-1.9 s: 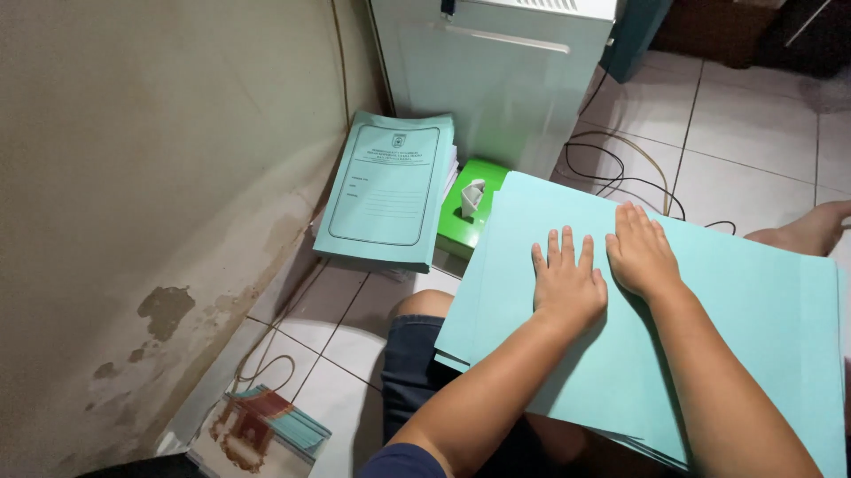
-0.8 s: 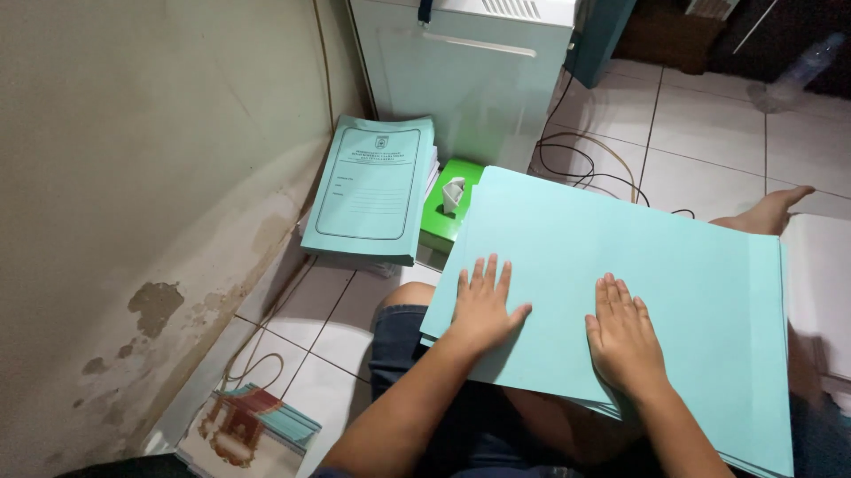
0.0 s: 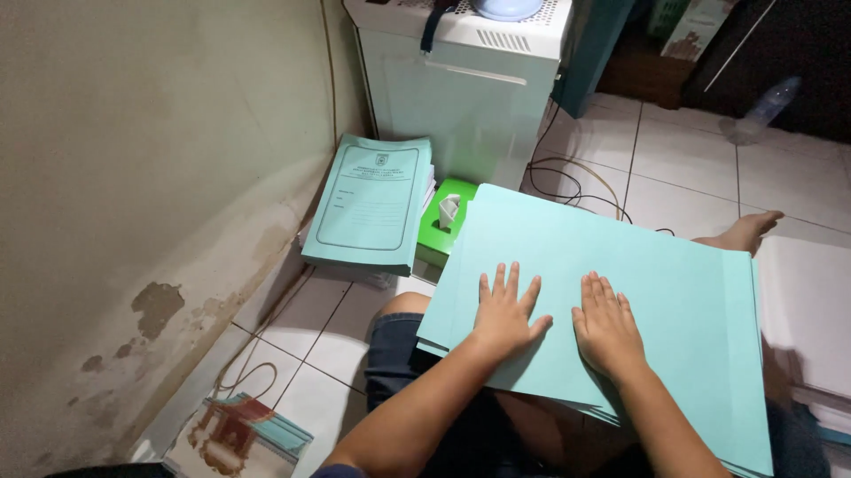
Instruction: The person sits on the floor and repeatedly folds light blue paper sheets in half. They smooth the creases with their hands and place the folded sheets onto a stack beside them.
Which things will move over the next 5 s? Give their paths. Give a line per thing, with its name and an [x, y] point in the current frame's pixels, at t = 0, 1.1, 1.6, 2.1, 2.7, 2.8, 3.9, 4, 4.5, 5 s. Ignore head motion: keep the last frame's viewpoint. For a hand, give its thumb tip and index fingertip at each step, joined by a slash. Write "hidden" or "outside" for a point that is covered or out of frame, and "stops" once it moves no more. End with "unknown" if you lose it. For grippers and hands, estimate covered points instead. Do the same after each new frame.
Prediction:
light blue printed folder sheet: [548, 300] [542, 291] [529, 197] [383, 172] [372, 190] [371, 190] [382, 199] stops
light blue printed folder sheet: [691, 332] [691, 332] [691, 332] [691, 332] [691, 332] [691, 332] [691, 332] [575, 308] stops
left hand: [553, 319]/[535, 281] [528, 340]/[550, 323] [410, 299]/[392, 280] [311, 237]/[310, 238] [309, 244]/[302, 238] [309, 245]/[305, 240] [645, 366]/[650, 355] [673, 364]/[679, 354] [672, 351]/[686, 349] [673, 348]/[683, 348]
right hand: [574, 309]/[584, 282] [653, 341]/[623, 319] [528, 309]/[528, 307] [431, 225]/[433, 224] [411, 223]/[423, 200] [411, 222]/[422, 199] [700, 380]/[703, 365] [719, 397]/[742, 380] [725, 406]/[757, 381] [754, 393]/[745, 392]

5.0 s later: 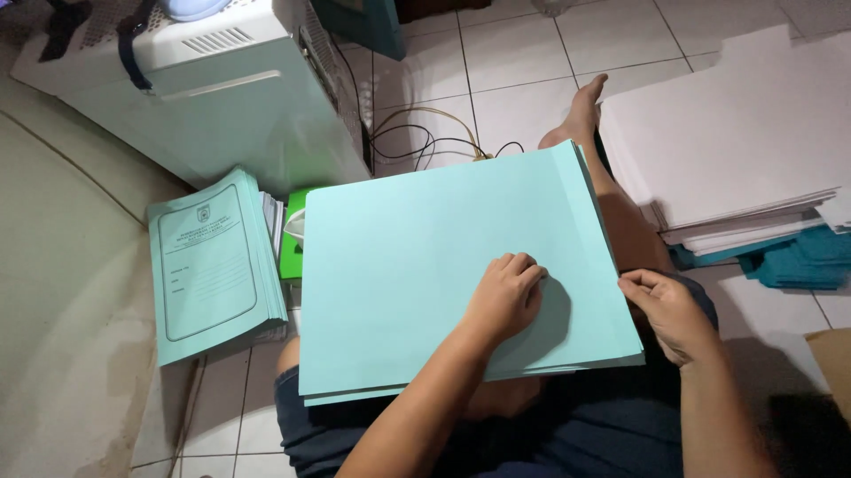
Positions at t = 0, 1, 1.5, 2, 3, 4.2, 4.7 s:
light blue printed folder sheet: [459, 272] [463, 270] [463, 270] [468, 270] [437, 270] [431, 274] [426, 281]
left hand: [533, 284]/[542, 279] [529, 283]/[539, 279] [532, 279]/[538, 279] [533, 291]/[542, 287] [266, 342]/[264, 345] [516, 253]/[508, 222] [509, 251]/[503, 222]
right hand: [621, 284]/[615, 284] [624, 283]/[620, 273] [616, 292]/[627, 283] [618, 308]/[599, 268] [579, 301]/[571, 271] [535, 280]/[528, 238] [523, 243]/[519, 212]

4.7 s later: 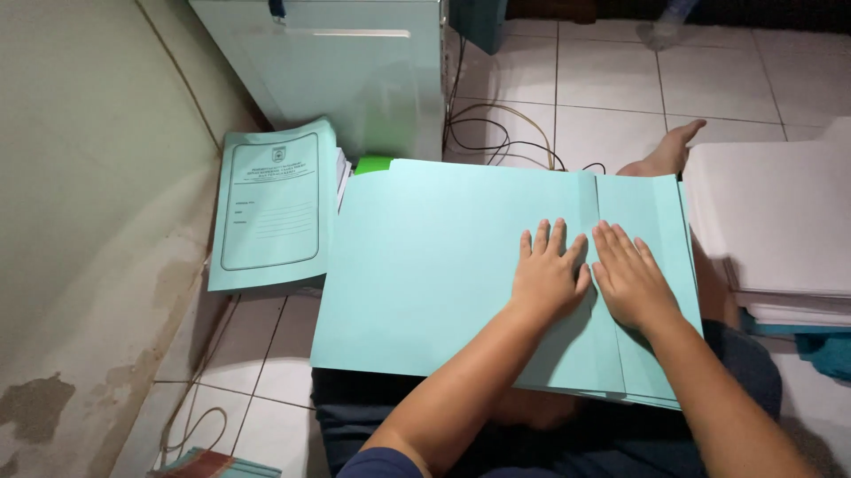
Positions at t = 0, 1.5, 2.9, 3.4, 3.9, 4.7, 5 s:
light blue printed folder sheet: [468, 276] [470, 280] [478, 278] [501, 271] [541, 276] [492, 278] [494, 274]
left hand: [585, 268]/[583, 238] [574, 263]/[572, 231] [601, 273]/[587, 278] [567, 293]/[564, 271] [512, 262]/[540, 268] [432, 273]/[420, 256] [443, 278]/[414, 249]
right hand: [594, 264]/[596, 233] [592, 250]/[594, 218] [616, 312]/[621, 305] [649, 316]/[661, 293] [664, 281]/[646, 231] [563, 325]/[582, 288] [565, 320]/[573, 286]

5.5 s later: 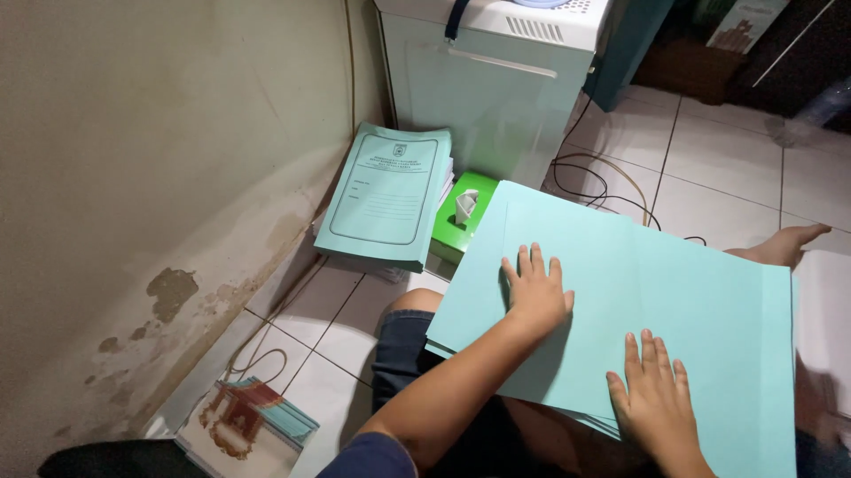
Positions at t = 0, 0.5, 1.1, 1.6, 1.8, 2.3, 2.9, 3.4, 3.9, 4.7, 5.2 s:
light blue printed folder sheet: [569, 311] [580, 313] [576, 315] [571, 314] [570, 315] [569, 318] [570, 317] [569, 313] [568, 311] [579, 310] [614, 274]
left hand: [571, 293]/[553, 258] [562, 235]/[539, 205] [556, 232]/[536, 209] [553, 339]/[537, 295] [542, 319]/[513, 279] [555, 236]/[528, 208] [557, 233]/[533, 207] [549, 232]/[525, 208] [559, 301]/[533, 261] [548, 408]/[551, 357] [552, 363]/[547, 393]
right hand: [612, 377]/[630, 337] [603, 306]/[626, 272] [601, 275]/[628, 256] [609, 335]/[641, 303] [606, 335]/[637, 303] [598, 333]/[630, 307] [588, 247]/[615, 227] [594, 299]/[621, 276] [600, 329]/[632, 296] [677, 322]/[654, 300] [603, 362]/[580, 381]

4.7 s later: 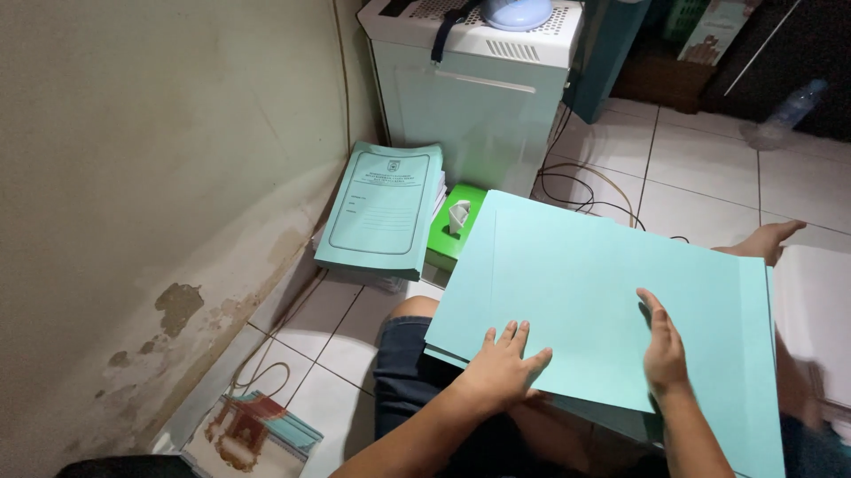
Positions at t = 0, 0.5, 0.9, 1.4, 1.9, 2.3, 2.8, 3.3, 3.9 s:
light blue printed folder sheet: [572, 305] [601, 267] [553, 291] [416, 180] [388, 201] stops
left hand: [547, 398]/[547, 351] [546, 350]/[543, 379] [452, 306]/[440, 323] [331, 241]/[329, 239] [329, 247]/[319, 246] [353, 268]/[323, 238] [347, 258]/[327, 236] [444, 286]/[427, 260] [480, 289]/[450, 271]
right hand: [662, 310]/[641, 292] [595, 351]/[575, 370] [568, 357]/[596, 377] [442, 231]/[448, 220] [419, 231]/[434, 208] [417, 228]/[435, 204] [393, 265]/[423, 212] [467, 255]/[471, 228] [635, 342]/[648, 317]

